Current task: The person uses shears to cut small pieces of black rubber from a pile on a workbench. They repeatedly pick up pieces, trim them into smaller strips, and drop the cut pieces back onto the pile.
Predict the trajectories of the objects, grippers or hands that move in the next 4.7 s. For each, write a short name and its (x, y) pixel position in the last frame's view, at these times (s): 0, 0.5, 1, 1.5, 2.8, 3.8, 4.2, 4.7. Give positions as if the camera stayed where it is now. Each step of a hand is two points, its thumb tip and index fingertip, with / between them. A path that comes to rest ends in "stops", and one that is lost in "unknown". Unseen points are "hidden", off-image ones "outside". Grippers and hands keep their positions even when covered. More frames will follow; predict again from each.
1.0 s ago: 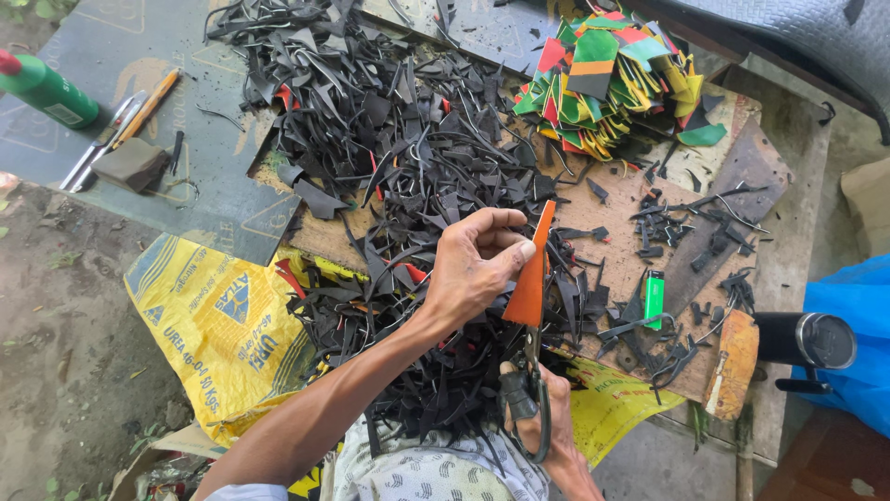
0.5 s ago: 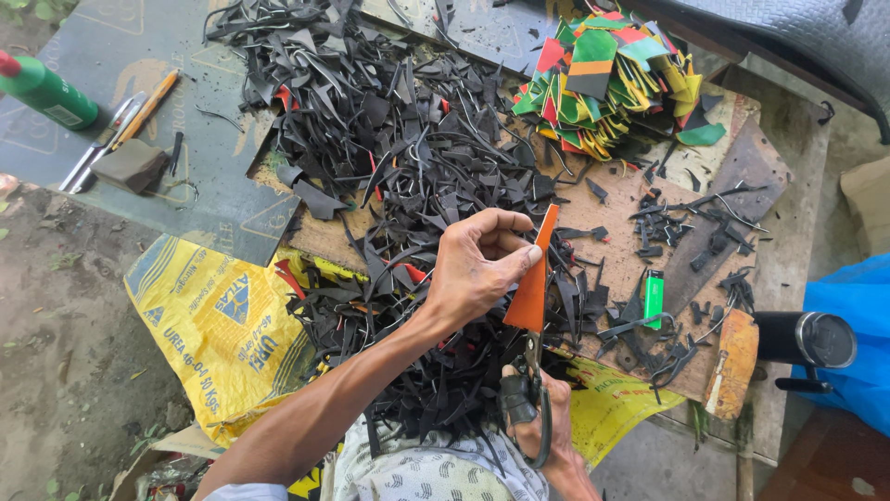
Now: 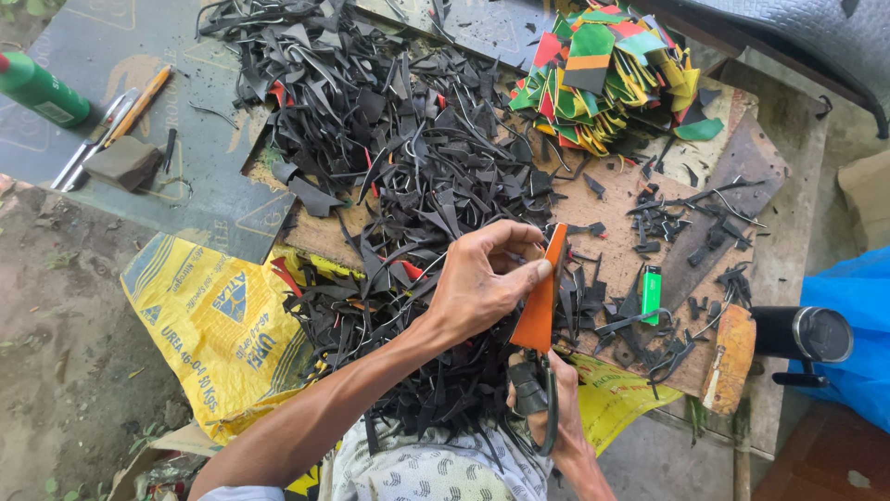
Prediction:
large metal shears with black handles: (542, 365) (538, 367) (536, 368) (536, 361) (551, 344) (547, 342) (538, 351) (563, 355)
orange triangular rubber piece: (540, 299) (536, 306) (533, 309) (528, 318) (524, 309) (495, 278) (502, 281) (462, 304)
left hand: (545, 265)/(542, 239) (545, 260)/(539, 239) (542, 268)/(534, 250) (541, 276)/(528, 268) (537, 260)/(519, 253) (511, 256)/(505, 246) (505, 277)/(501, 272) (499, 269)/(507, 264)
right hand: (518, 370)/(514, 364) (522, 367)/(514, 369) (513, 373)/(508, 374) (506, 372)/(506, 366) (523, 356)/(516, 374) (525, 371)/(531, 391) (519, 385)/(524, 392) (540, 383)/(545, 407)

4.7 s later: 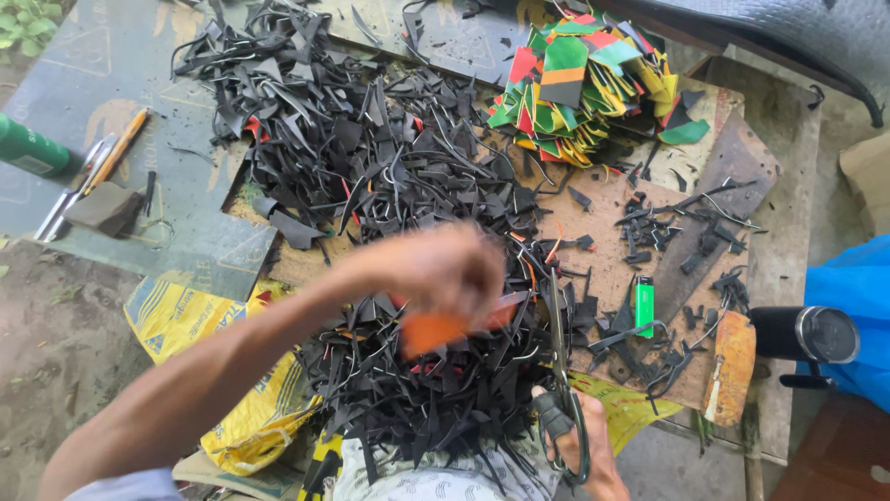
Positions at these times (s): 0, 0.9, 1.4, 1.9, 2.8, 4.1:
large metal shears with black handles: (560, 365) (580, 363) (598, 369) (528, 413) (566, 363) (545, 312)
left hand: (479, 290)/(486, 284) (486, 264)/(481, 233) (322, 249)/(305, 216) (422, 206)/(423, 185) (410, 244)/(419, 238) (402, 376)/(441, 329)
right hand: (538, 394)/(545, 418) (553, 385)/(560, 413) (579, 395)/(585, 417) (551, 463)/(534, 452) (550, 402)/(554, 418) (502, 354)/(498, 349)

